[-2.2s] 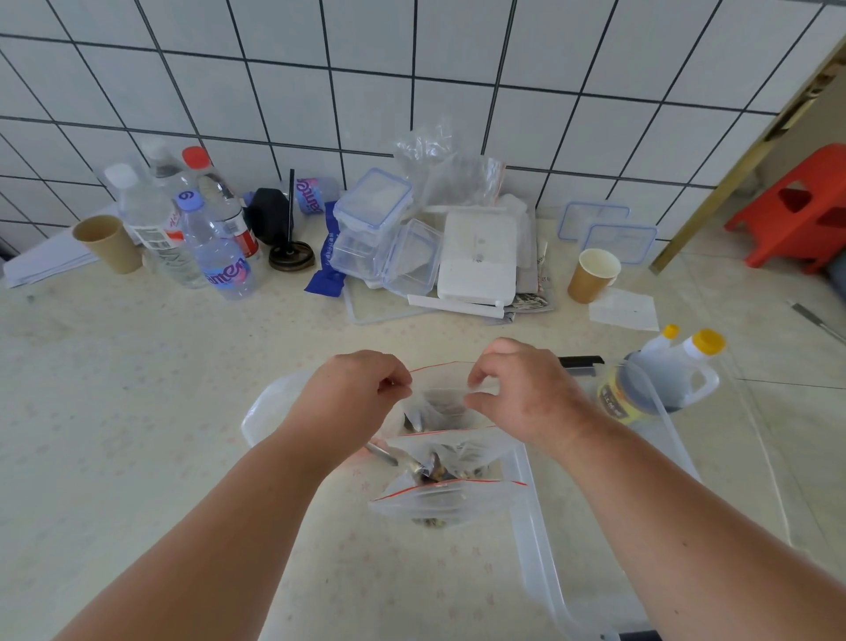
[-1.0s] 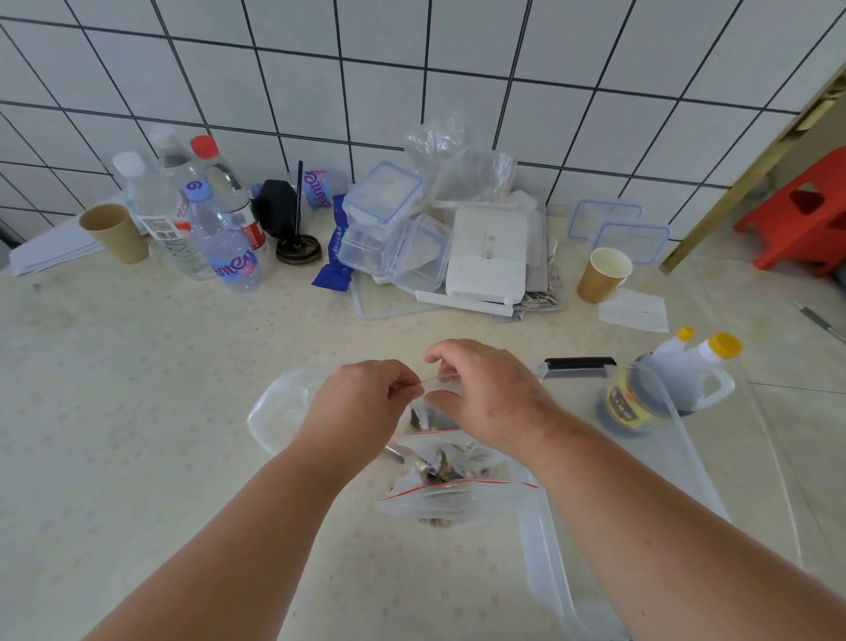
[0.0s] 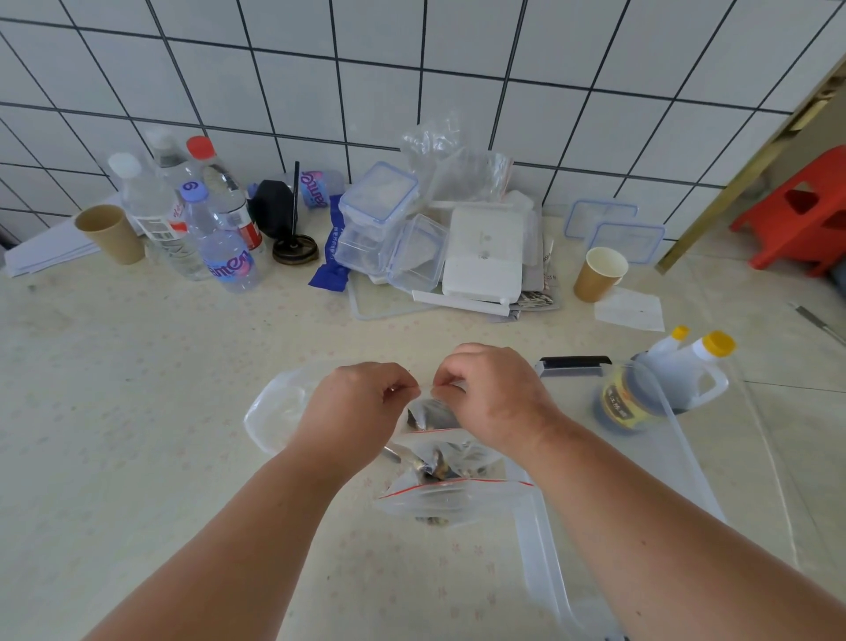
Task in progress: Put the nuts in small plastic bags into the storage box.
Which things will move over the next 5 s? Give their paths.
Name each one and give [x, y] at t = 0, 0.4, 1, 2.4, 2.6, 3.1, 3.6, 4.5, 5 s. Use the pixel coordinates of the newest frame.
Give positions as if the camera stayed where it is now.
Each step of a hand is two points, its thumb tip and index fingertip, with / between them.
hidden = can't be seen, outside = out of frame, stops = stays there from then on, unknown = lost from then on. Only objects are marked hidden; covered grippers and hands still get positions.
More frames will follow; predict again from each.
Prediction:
small zip bag of nuts: [432, 412] [436, 411] [441, 407] [447, 407] [449, 406] [480, 405] [471, 407] [435, 409] [440, 411]
left hand: [405, 386]/[413, 391] [402, 384]/[411, 388] [395, 378]/[404, 381] [391, 377]/[399, 385] [389, 375]/[397, 385] [476, 383]/[477, 348] [460, 372]/[462, 373] [397, 373]/[401, 381] [395, 374]/[401, 378]
right hand: [438, 386]/[436, 389] [448, 389]/[448, 391] [465, 383]/[465, 386] [500, 386]/[508, 388] [508, 382]/[514, 388] [504, 379]/[504, 381] [500, 384]/[502, 390] [441, 384]/[443, 375] [455, 386]/[460, 388]

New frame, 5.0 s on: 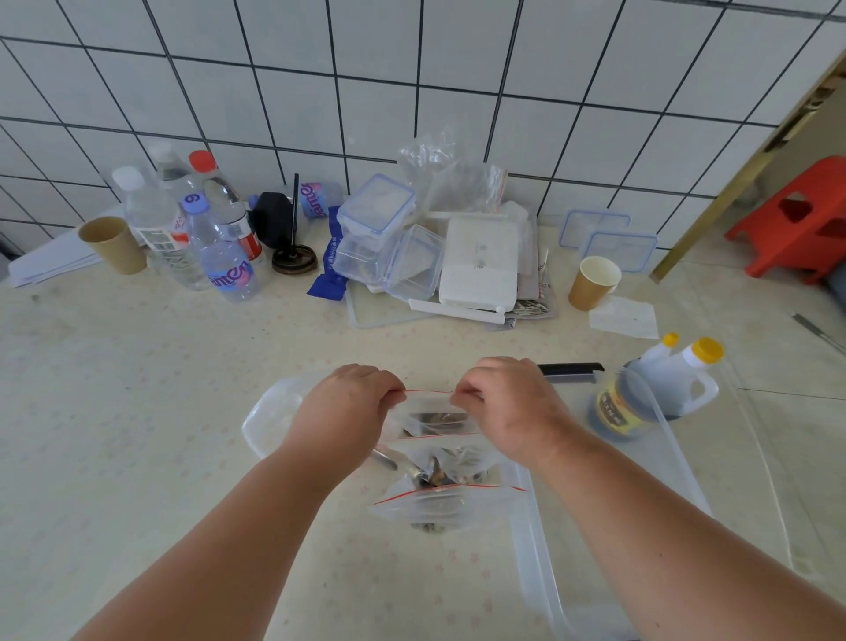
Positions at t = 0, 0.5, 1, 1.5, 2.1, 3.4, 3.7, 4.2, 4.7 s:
small zip bag of nuts: [435, 418] [446, 418] [450, 418] [444, 426] [446, 438] [499, 444] [606, 460] outside [793, 586]
small zip bag of nuts: [442, 506] [442, 506] [442, 506] [442, 506] [439, 506] [488, 457] [598, 476] outside [822, 610]
left hand: [391, 381]/[397, 385] [389, 388]/[400, 392] [424, 446]/[419, 432] [389, 429]/[400, 439] [425, 530]/[413, 479] [440, 348]/[440, 359] [501, 312]/[526, 328] [625, 383]/[641, 402] [597, 471]/[617, 481]
right hand: [450, 392]/[455, 395] [501, 400]/[491, 392] [485, 446]/[492, 427] [517, 437]/[500, 446] [482, 497]/[491, 476] [555, 366]/[565, 373] [627, 344]/[637, 354] [769, 387]/[769, 386] [700, 460]/[707, 466]

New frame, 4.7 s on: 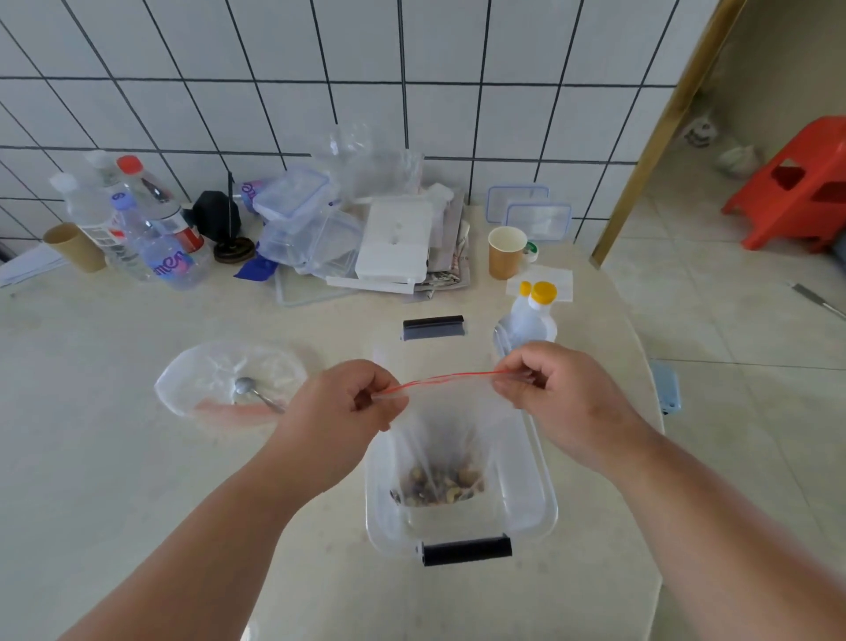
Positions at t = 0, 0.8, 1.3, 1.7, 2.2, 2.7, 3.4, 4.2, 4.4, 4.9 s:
clear storage box with black latches: [456, 443] [456, 443] [456, 443] [456, 443] [456, 443] [445, 435] [422, 433] [430, 434] [462, 445] [728, 554]
small zip bag of nuts: [443, 440] [474, 484] [459, 457] [451, 469] [449, 444] stops
small zip bag of nuts: [440, 449] [484, 494] [466, 470] [448, 475] [454, 447] stops
left hand: [398, 392]/[402, 395] [407, 440]/[416, 436] [407, 383]/[412, 388] [399, 409]/[398, 419] [384, 360]/[360, 342] [345, 389]/[344, 392] [352, 459]/[349, 484] [349, 381]/[343, 395] [380, 383]/[369, 399] [609, 411]/[612, 446]
right hand: [493, 379]/[494, 382] [504, 435]/[505, 423] [479, 385]/[472, 379] [482, 398]/[485, 412] [504, 417]/[506, 382] [505, 390]/[503, 378] [490, 377]/[467, 349] [535, 419]/[536, 413] [575, 440]/[574, 431] outside

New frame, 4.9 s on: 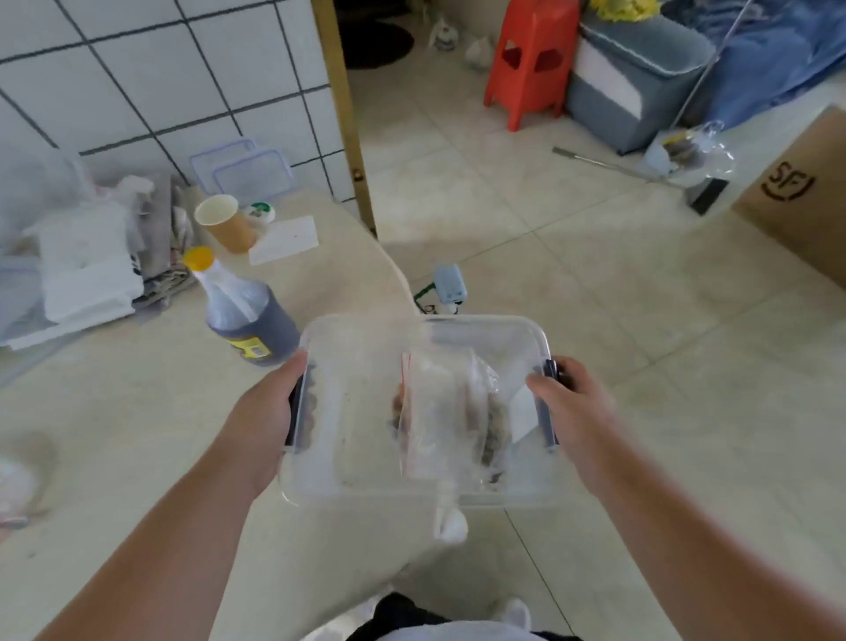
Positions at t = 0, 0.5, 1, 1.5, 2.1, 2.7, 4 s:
clear storage box with black latches: [420, 412] [749, 441] outside outside hidden hidden hidden
left hand: [300, 345]/[316, 374] [634, 321]/[654, 352] outside outside unknown
right hand: [532, 381]/[526, 373] outside outside outside unknown

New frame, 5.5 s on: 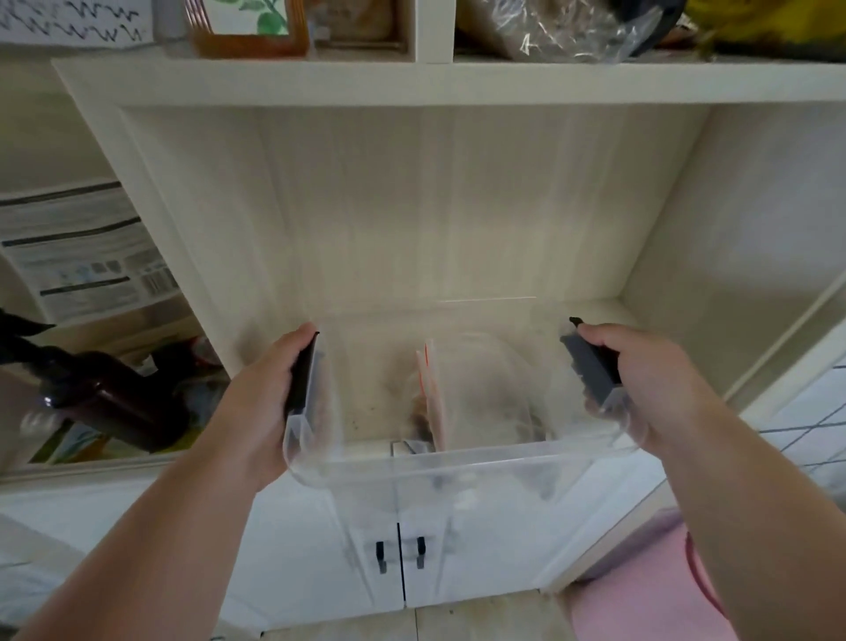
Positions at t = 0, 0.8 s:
clear storage box with black latches: [456, 399] [455, 324]
left hand: [322, 327]/[345, 367] [342, 272]/[357, 292]
right hand: [574, 330]/[565, 353] [546, 248]/[544, 286]

